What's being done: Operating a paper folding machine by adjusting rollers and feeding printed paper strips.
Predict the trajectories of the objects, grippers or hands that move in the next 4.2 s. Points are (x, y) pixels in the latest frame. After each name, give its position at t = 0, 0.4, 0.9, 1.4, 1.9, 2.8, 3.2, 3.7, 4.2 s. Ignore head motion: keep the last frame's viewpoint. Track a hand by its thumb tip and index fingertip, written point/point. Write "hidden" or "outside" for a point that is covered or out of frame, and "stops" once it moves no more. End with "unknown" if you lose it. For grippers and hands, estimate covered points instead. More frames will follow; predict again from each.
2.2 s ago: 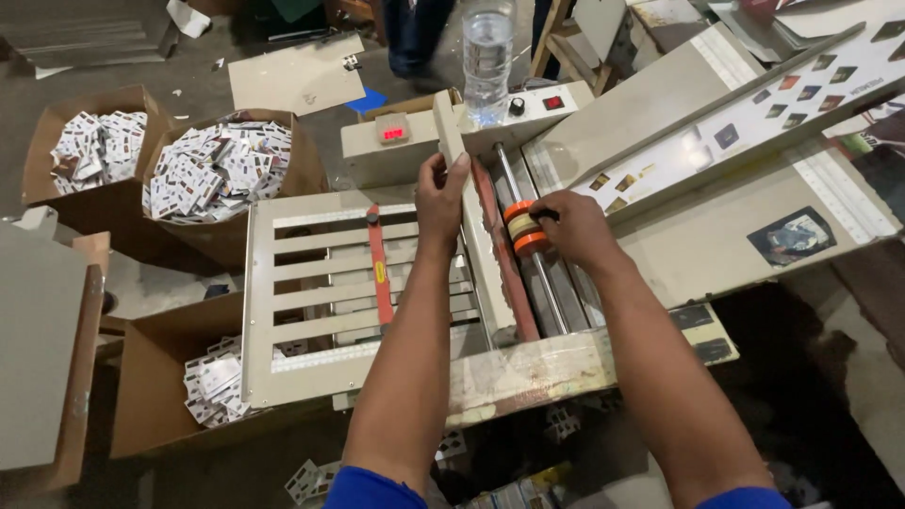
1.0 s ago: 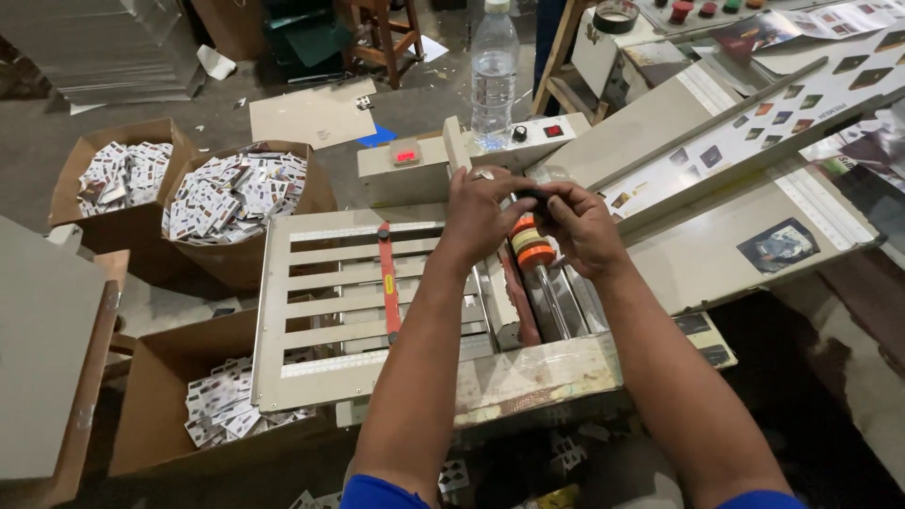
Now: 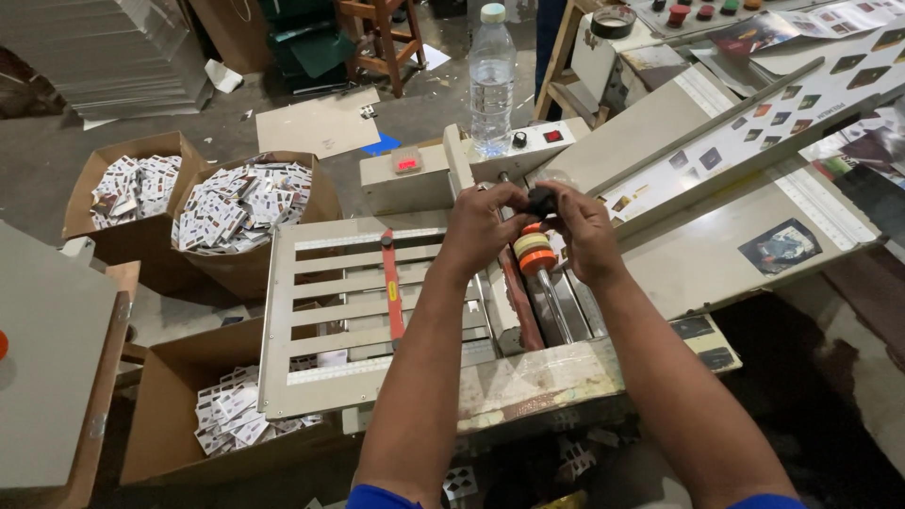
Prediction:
small black cloth pad: (540, 202) (550, 198) (538, 200) (547, 229) stops
left hand: (532, 220)/(527, 207) (536, 214)/(531, 198) (531, 203)/(529, 202) (524, 195)/(520, 185) (497, 188)/(447, 161) (486, 192)/(450, 159) stops
right hand: (556, 196)/(540, 181) (546, 205)/(548, 177) (532, 214)/(534, 185) (541, 241)/(537, 222) (542, 248)/(534, 235) stops

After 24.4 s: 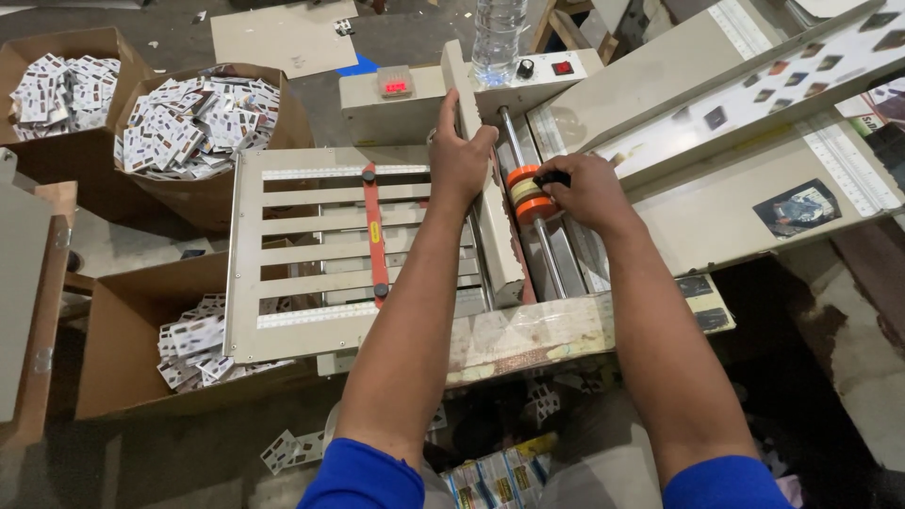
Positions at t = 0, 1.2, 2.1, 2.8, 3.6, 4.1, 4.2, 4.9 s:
left hand: (487, 134)/(454, 92) (486, 134)/(454, 92) (487, 135)/(455, 93) (487, 135)/(455, 93) (507, 139)/(466, 94) (500, 136)/(465, 92) (500, 138)/(463, 93) (491, 137)/(457, 92)

